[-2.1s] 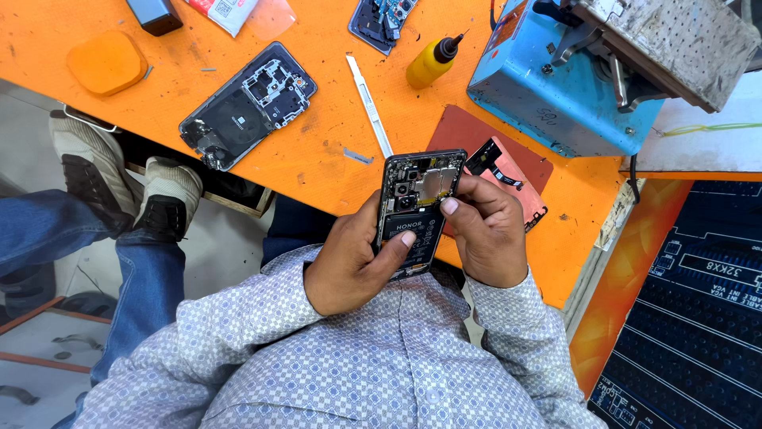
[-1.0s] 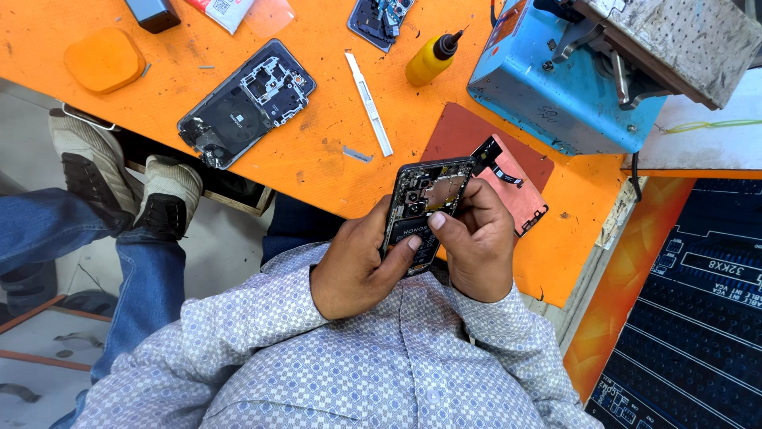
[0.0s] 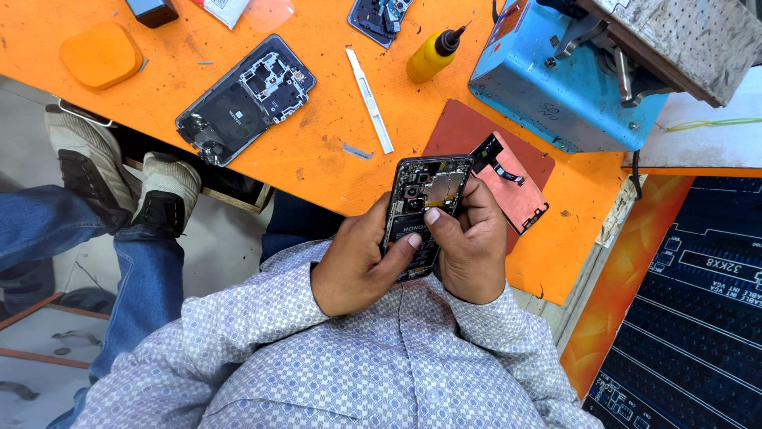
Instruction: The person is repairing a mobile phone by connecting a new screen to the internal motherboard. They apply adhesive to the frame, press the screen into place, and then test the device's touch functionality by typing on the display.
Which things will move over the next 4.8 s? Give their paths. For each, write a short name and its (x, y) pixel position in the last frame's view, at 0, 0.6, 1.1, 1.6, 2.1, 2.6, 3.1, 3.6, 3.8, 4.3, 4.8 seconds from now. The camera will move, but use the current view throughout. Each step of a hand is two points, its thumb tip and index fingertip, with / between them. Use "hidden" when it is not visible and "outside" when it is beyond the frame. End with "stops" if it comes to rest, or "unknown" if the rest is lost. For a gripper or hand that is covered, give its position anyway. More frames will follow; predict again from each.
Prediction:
opened Honor phone with exposed motherboard and battery: (424, 216) (425, 213) (395, 204) (376, 194) (374, 194) (416, 204) (462, 196) stops
replacement phone screen with pink backing and flex cable: (507, 182) (507, 182) (507, 182) (519, 187) (521, 185) (523, 208) (562, 272) (523, 247) (507, 251) (488, 213) (465, 211)
left hand: (415, 241)/(417, 204) (416, 236)/(419, 202) (393, 216)/(397, 180) (378, 213)/(375, 181) (376, 212)/(373, 182) (408, 208)/(416, 183) (457, 197)/(474, 174) (497, 226)/(503, 227) (486, 220)/(497, 219) (489, 207)/(497, 196) (452, 205)/(468, 205)
right hand: (431, 210)/(438, 192) (429, 208)/(434, 190) (506, 220)/(529, 188) (509, 227)/(554, 173) (507, 229)/(562, 172) (529, 228)/(526, 227) (562, 296)/(554, 281) (513, 264)/(488, 249) (502, 269)/(471, 243) (464, 246)/(442, 234) (481, 244)/(493, 232)

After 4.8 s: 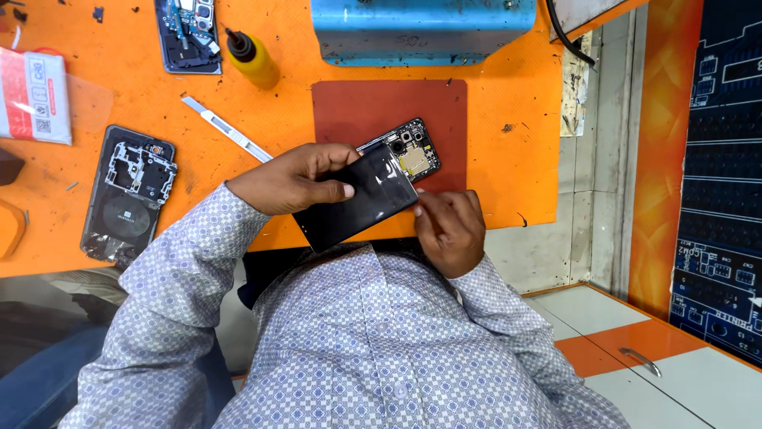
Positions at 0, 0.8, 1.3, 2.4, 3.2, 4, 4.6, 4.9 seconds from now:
left hand: (353, 192)/(373, 182) (343, 191)/(364, 185) (344, 190)/(364, 182) (340, 190)/(368, 178) (337, 186)/(368, 178) stops
right hand: (422, 206)/(422, 190) (411, 214)/(402, 183) (402, 216)/(396, 192) (391, 217)/(390, 183) (390, 215)/(392, 178) (388, 218)/(396, 174) (385, 219)/(397, 175) (391, 216)/(402, 173)

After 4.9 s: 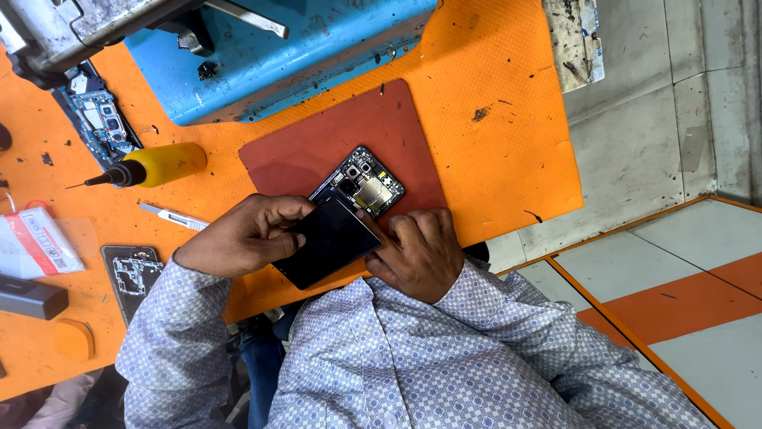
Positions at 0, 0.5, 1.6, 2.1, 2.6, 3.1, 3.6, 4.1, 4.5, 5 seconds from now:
right hand: (368, 253)/(360, 215) (366, 256)/(360, 212) (366, 251)/(357, 210) (367, 248)/(360, 207) (363, 252)/(363, 215) (368, 255)/(387, 247) (368, 252)/(364, 209) stops

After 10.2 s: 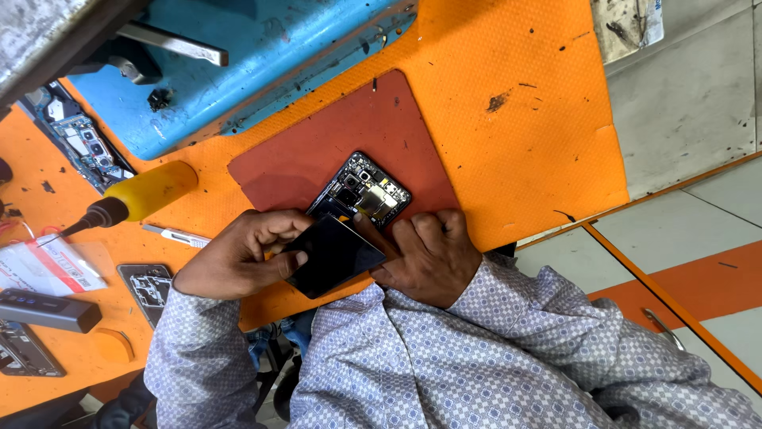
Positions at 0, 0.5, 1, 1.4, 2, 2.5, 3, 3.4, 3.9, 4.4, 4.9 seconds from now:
right hand: (357, 270)/(361, 210) (366, 273)/(363, 223) (367, 267)/(366, 217) (367, 266)/(366, 214) (355, 268)/(362, 213) (358, 265)/(360, 218) (361, 274)/(362, 215) (365, 275)/(364, 218) (360, 272)/(364, 216) (361, 267)/(365, 212) (365, 262)/(361, 226)

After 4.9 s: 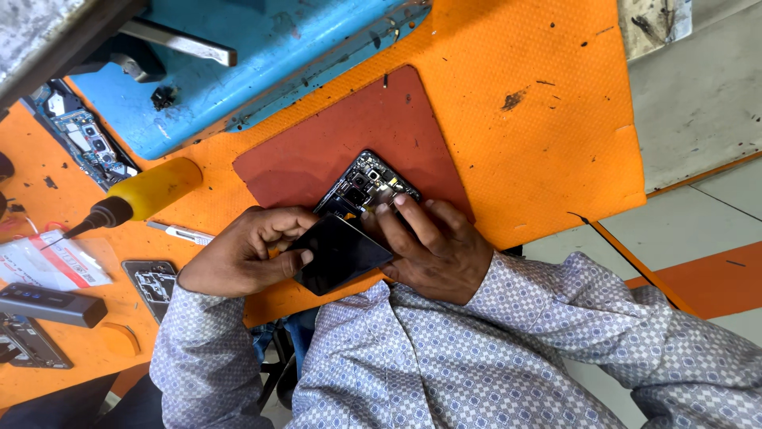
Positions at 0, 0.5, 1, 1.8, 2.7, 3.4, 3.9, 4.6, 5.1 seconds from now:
replacement phone screen with pink backing and flex cable: (336, 254) (331, 251) (330, 252) (328, 254) (320, 258) (320, 258) (322, 257) (319, 264) (314, 265)
left hand: (312, 257)/(331, 240) (306, 254)/(328, 234) (305, 255)/(326, 232) (309, 263)/(332, 244) (309, 268)/(326, 247) stops
right hand: (368, 259)/(364, 223) (375, 261)/(367, 218) (372, 262)/(365, 215) (339, 195)/(334, 180) (340, 192)/(329, 182) (339, 190)/(319, 179) (339, 189)/(314, 200) (342, 191)/(322, 198) (340, 190)/(318, 194)

